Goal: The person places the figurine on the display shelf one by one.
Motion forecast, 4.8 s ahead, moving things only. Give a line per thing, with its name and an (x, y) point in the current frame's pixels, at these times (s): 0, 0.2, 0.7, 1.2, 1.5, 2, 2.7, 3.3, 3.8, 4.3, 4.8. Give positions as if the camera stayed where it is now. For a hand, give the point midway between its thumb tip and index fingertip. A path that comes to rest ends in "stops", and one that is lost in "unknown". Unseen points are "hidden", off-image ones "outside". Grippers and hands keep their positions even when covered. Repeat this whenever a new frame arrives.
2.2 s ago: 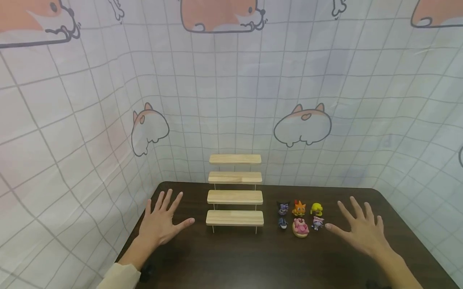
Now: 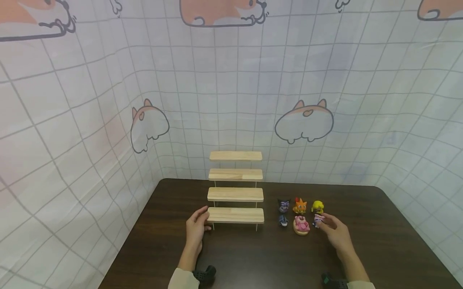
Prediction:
small purple and white figurine with pink bow: (318, 221) (318, 221) (318, 221) (318, 221) (319, 220) (315, 218) (305, 214) (286, 209) (270, 205) (256, 200) (243, 198)
right hand: (315, 214) (315, 214) (315, 215) (316, 215) (316, 213) (312, 211) (301, 207) (284, 203) (267, 199) (254, 196) (242, 193)

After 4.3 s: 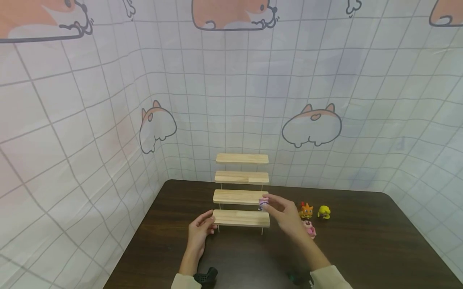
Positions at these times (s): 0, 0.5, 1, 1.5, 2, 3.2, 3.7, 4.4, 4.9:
small purple and white figurine with pink bow: (263, 203) (250, 201) (240, 197) (233, 194) (227, 192) (223, 190) stops
right hand: (261, 199) (248, 195) (238, 191) (232, 188) (225, 186) (222, 185) (222, 186) (223, 185) (235, 186)

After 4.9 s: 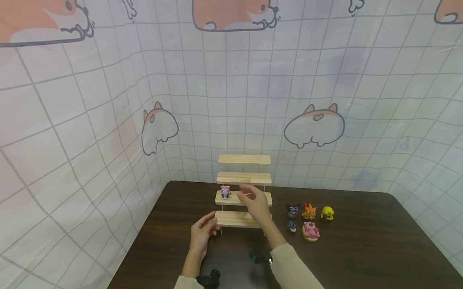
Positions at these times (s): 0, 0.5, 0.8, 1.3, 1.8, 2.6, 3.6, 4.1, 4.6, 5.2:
right hand: (237, 187) (255, 198) (266, 204) (284, 205) (300, 204) (312, 206) (309, 219) (308, 222) stops

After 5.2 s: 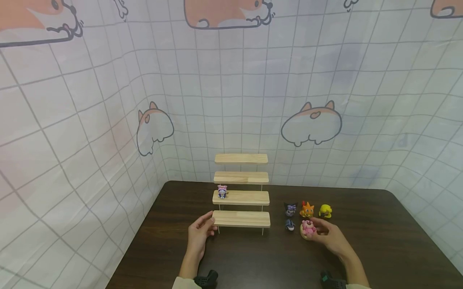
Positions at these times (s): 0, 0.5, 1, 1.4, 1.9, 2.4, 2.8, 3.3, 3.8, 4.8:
pink bear figurine on round base: (308, 230) (309, 230) (308, 226) (308, 221) (306, 219) (302, 216) (294, 215) (280, 214) (268, 213) (250, 199)
right hand: (304, 223) (305, 224) (305, 220) (305, 217) (303, 213) (300, 211) (292, 210) (278, 210) (266, 209) (248, 195)

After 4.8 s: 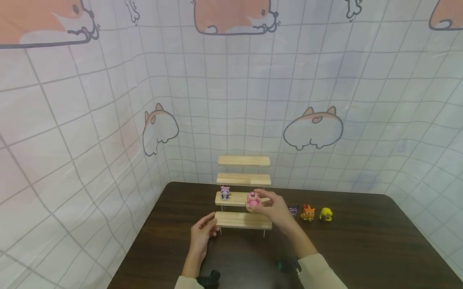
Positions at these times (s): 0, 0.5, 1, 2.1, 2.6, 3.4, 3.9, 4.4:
pink bear figurine on round base: (253, 201) (248, 197) (245, 195) stops
right hand: (251, 196) (246, 193) (244, 191) (244, 191) (244, 191) (243, 190) (243, 190) (251, 196)

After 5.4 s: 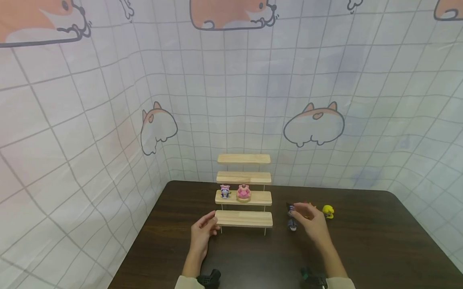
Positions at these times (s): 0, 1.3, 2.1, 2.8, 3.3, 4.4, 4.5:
right hand: (290, 206) (289, 218) (288, 219) (287, 218) (287, 218) (286, 213) (286, 213)

